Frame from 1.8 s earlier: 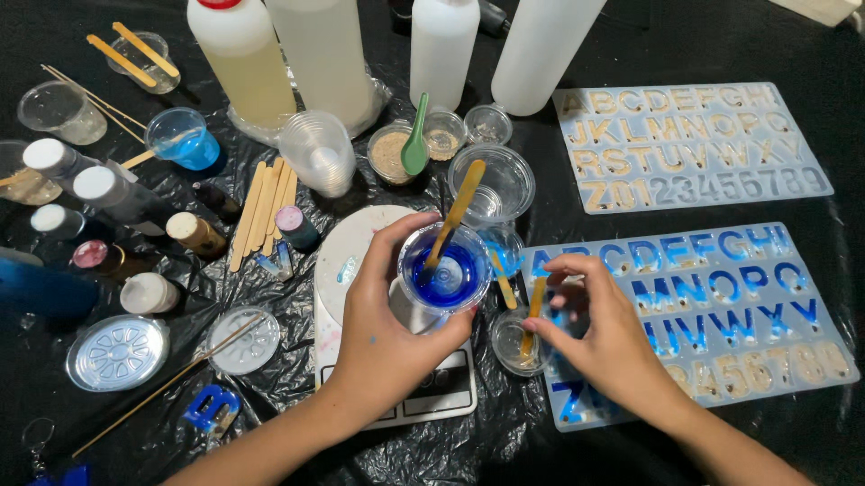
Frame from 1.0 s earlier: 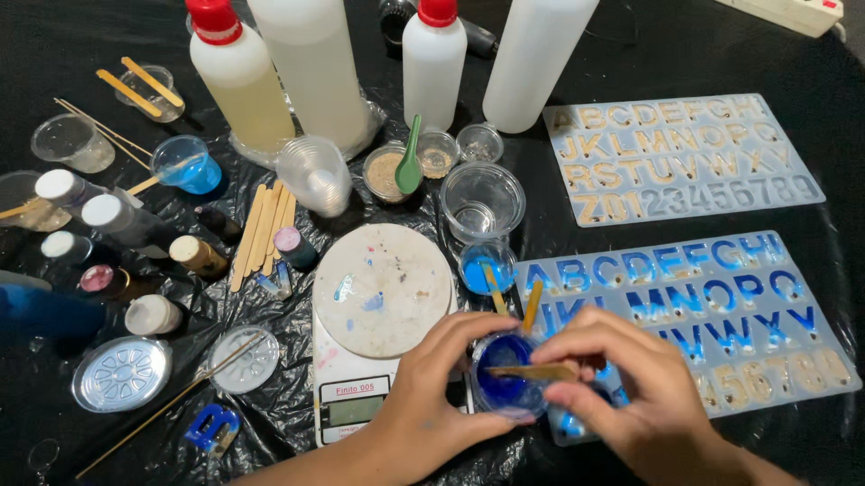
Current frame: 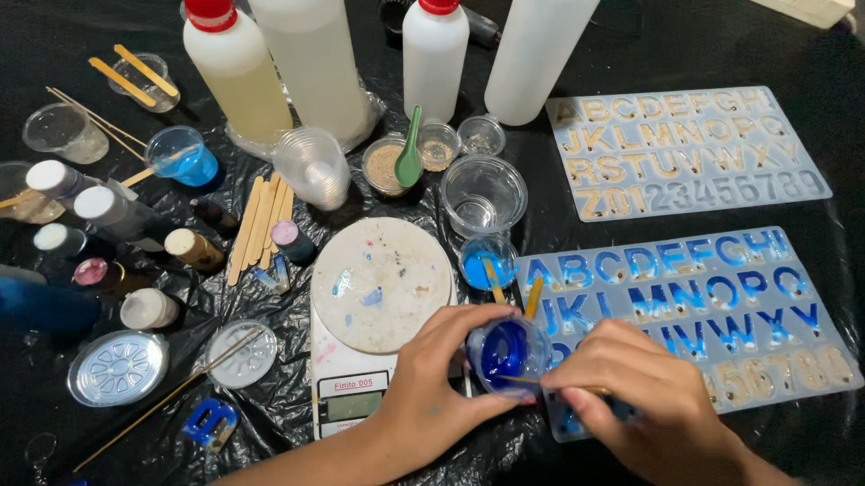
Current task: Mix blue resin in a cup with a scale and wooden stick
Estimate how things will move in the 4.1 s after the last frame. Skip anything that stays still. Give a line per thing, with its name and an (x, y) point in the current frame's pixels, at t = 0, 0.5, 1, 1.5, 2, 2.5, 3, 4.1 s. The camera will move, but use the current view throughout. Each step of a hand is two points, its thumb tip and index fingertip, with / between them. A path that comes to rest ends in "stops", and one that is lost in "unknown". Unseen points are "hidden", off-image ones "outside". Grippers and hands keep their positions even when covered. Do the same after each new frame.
wooden stick with dark blue tip: (543, 385) (541, 377) (542, 378) (538, 384) (545, 371) (549, 370) (545, 388) (564, 378)
left hand: (533, 394)/(513, 314) (522, 379)/(501, 303) (508, 377)/(509, 316) (513, 378)/(516, 319) (511, 381)/(512, 317) (505, 378)/(509, 314) (512, 378)/(514, 315) (514, 386)/(514, 313)
right hand: (563, 387)/(545, 385) (561, 382)/(541, 374) (568, 392)/(541, 381) (564, 400)/(541, 390) (576, 389)/(555, 376) (576, 387)/(555, 370) (579, 399)/(552, 391) (589, 387)/(566, 383)

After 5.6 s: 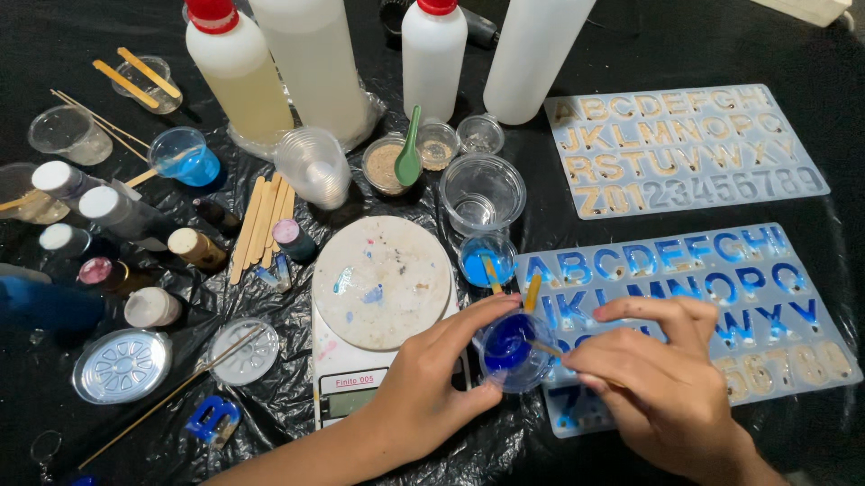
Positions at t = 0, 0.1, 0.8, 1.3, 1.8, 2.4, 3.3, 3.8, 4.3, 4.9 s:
cup of dark blue resin: (514, 350) (518, 353) (500, 331) (485, 309) (428, 283) (403, 279) stops
wooden stick with dark blue tip: (568, 358) (546, 368) (565, 343) (522, 312) (464, 256) (420, 247) stops
small cup of light blue resin: (487, 259) (487, 259) (487, 259) (487, 259) (487, 259) (487, 259) (499, 257) (511, 261) (535, 344) (509, 450)
wooden stick with light blue tip: (492, 277) (492, 277) (492, 277) (492, 277) (492, 277) (492, 277) (494, 285) (506, 303) (511, 380) (495, 485)
plain wooden stick: (532, 294) (532, 294) (532, 294) (532, 294) (532, 294) (532, 294) (532, 294) (532, 294) (532, 294) (545, 360)
left hand: (508, 381)/(512, 302) (506, 381)/(516, 307) (494, 370)/(491, 294) (476, 348)/(470, 266) (431, 325)/(441, 242) (436, 354)/(385, 215) (463, 264)/(468, 267) (494, 267)/(484, 271) (528, 384)/(519, 311) outside/(494, 387)
right hand: (586, 367)/(570, 366) (568, 385)/(548, 378) (571, 345)/(553, 348) (535, 314)/(511, 311) (546, 257)/(505, 220) (584, 226)/(572, 258) outside unknown

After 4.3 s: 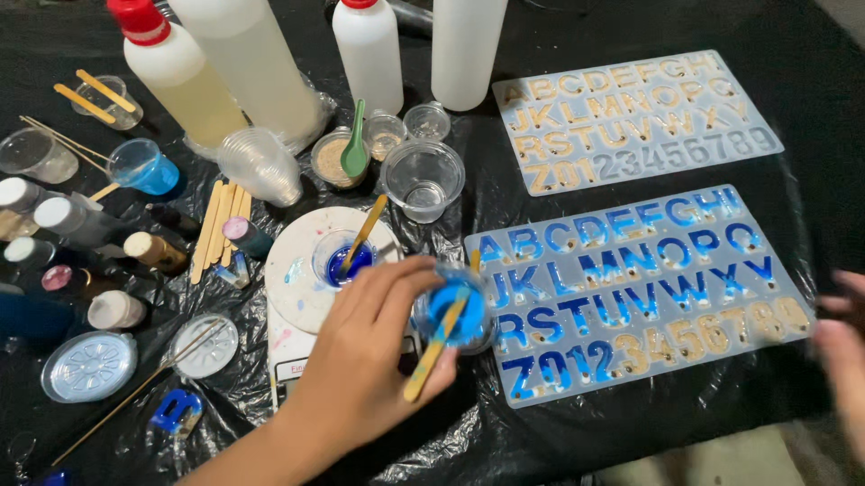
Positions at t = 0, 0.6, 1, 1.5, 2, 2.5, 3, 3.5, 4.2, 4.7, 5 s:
small cup of light blue resin: (454, 311) (454, 421) (454, 386) stops
wooden stick with light blue tip: (435, 347) (442, 457) (446, 421) stops
small clear plastic cup: (461, 324) (461, 324) (461, 324) (461, 324) (462, 307) (431, 321) (400, 346) (441, 302) (462, 291) (454, 291) (454, 291)
plain wooden stick: (474, 262) (474, 325) (473, 302) (487, 316) (498, 303) (489, 317) (501, 343) (487, 386) (482, 393) (532, 388) (492, 397)
left hand: (456, 351)/(439, 280) (463, 470)/(444, 364) (445, 416)/(435, 344) (404, 340)/(442, 273) (453, 341)/(480, 272) (433, 343)/(438, 289) (395, 385)/(390, 312) (444, 330)/(441, 271) (439, 307)/(449, 260) (373, 357)/(431, 278) (431, 443)/(428, 333)
right hand: (806, 322)/(825, 271) (484, 303)/(476, 288) (491, 303)/(506, 301) (486, 327)/(494, 320) (522, 312)/(524, 304) (527, 320)/(520, 311) (556, 330)/(549, 328) (535, 394)/(535, 392) (531, 409)/(529, 412) (591, 427)/(643, 462) (541, 421)/(537, 416)

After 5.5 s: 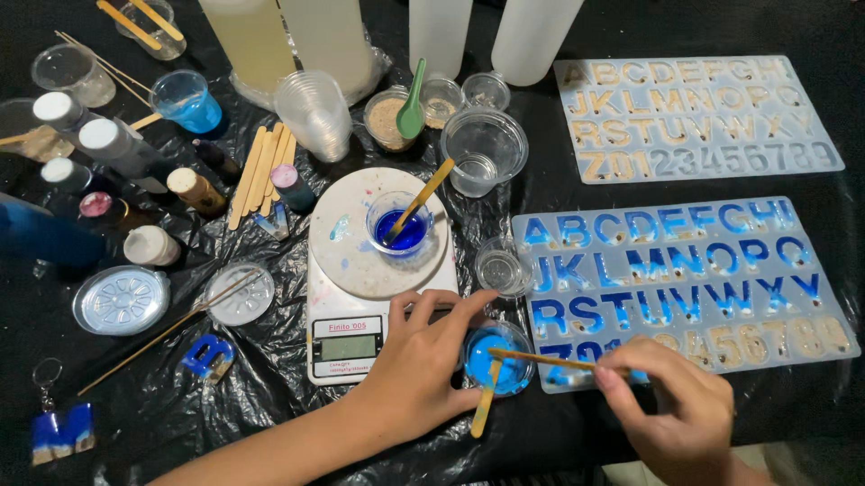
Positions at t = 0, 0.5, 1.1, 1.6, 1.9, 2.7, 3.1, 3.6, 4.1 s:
small cup of light blue resin: (499, 358) (488, 337) (520, 376) (513, 401) stops
wooden stick with light blue tip: (487, 397) (471, 375) (537, 429) (548, 402) (542, 419) (546, 392) (548, 398) (535, 417) (546, 402)
plain wooden stick: (547, 359) (549, 258) (537, 270) stops
left hand: (477, 397)/(492, 298) (488, 375)/(477, 283) (531, 411)/(486, 335) (518, 434)/(491, 356) (519, 439)/(487, 357) stops
right hand: (595, 372)/(597, 372) (582, 261)/(580, 257) (522, 483)/(531, 429) (556, 412)/(545, 403) (560, 410)/(541, 411) (563, 396)/(547, 395) (567, 399)/(549, 403) (553, 414)/(533, 413) (562, 402)/(549, 403)

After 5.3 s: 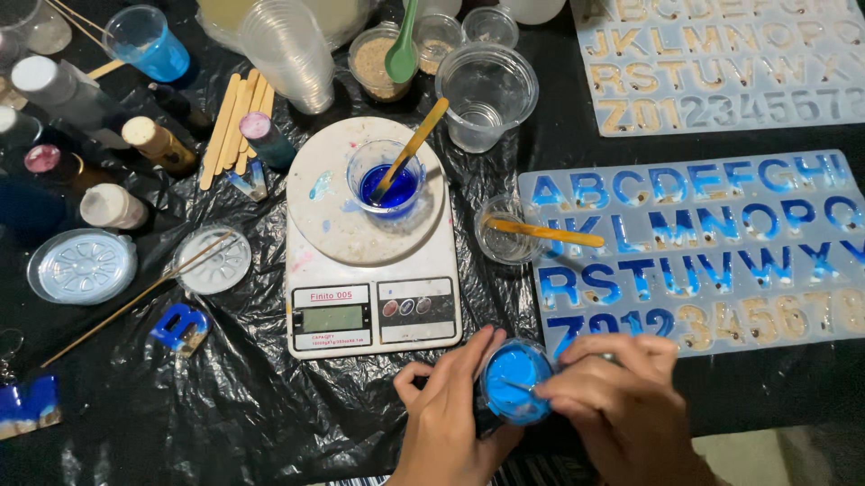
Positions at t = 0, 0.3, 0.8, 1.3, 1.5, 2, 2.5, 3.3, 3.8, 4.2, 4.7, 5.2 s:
wooden stick with light blue tip: (538, 392) (547, 366) (532, 394) (555, 382) (550, 384) (565, 390) (545, 387) (544, 395) (542, 392) (546, 389) (537, 389) (588, 362)
right hand: (563, 389)/(542, 394) (568, 371)/(546, 370) (554, 397)/(535, 399) (575, 381)/(555, 379) (577, 385)/(554, 385) (607, 402)/(582, 396) (576, 386)/(552, 384) (572, 412)/(556, 402) (572, 389)/(551, 392) (578, 391)/(554, 386) (558, 405)/(533, 385) (649, 405)/(620, 290)

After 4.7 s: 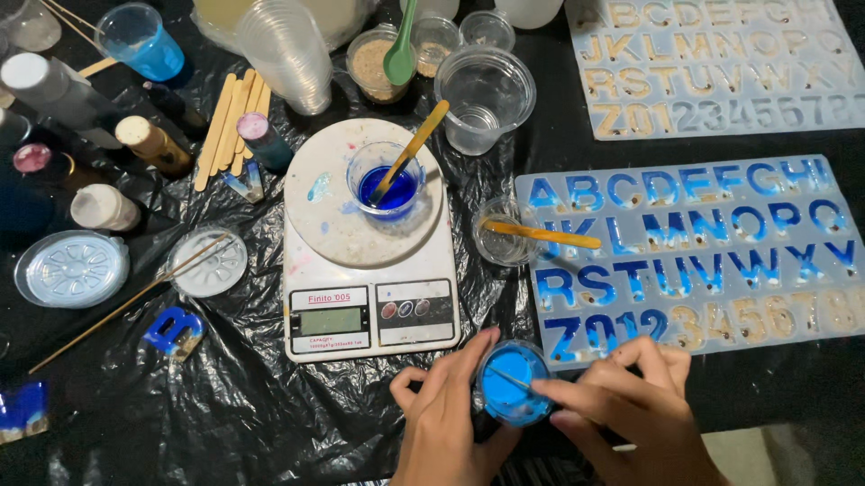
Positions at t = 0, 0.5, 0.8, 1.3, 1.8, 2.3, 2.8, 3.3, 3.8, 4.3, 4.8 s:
small cup of light blue resin: (514, 382) (516, 385) (513, 341) (502, 321) stops
wooden stick with light blue tip: (535, 390) (585, 363) (541, 350) (517, 366) (517, 366) (517, 366) (517, 366) (517, 366) (517, 366) (519, 370) (508, 375)
small clear plastic cup: (508, 231) (508, 231) (508, 231) (508, 231) (522, 228) (537, 226) (506, 224) (518, 230) (499, 218) stops
plain wooden stick: (542, 235) (542, 235) (542, 235) (542, 235) (565, 225) (587, 212) (585, 226) (619, 308) (597, 330) (631, 376) (627, 412)
left hand: (522, 411)/(488, 332) (524, 431)/(496, 336) (512, 383)/(489, 291) (448, 363)/(456, 281) (509, 207)/(542, 170) (502, 206)/(549, 156) (489, 249)/(524, 159) (490, 197)/(512, 175) (411, 306)/(479, 236) (482, 367)/(505, 263) (502, 338)/(501, 277)
right hand: (556, 405)/(532, 386) (646, 404)/(615, 291) (591, 371)/(547, 336) (568, 381)/(548, 315) (568, 234)/(560, 222) (615, 207)/(591, 202) (647, 204)/(625, 202) (656, 300)/(638, 290) (653, 343)/(627, 335) (736, 417)/(732, 413) (763, 472)/(776, 461)

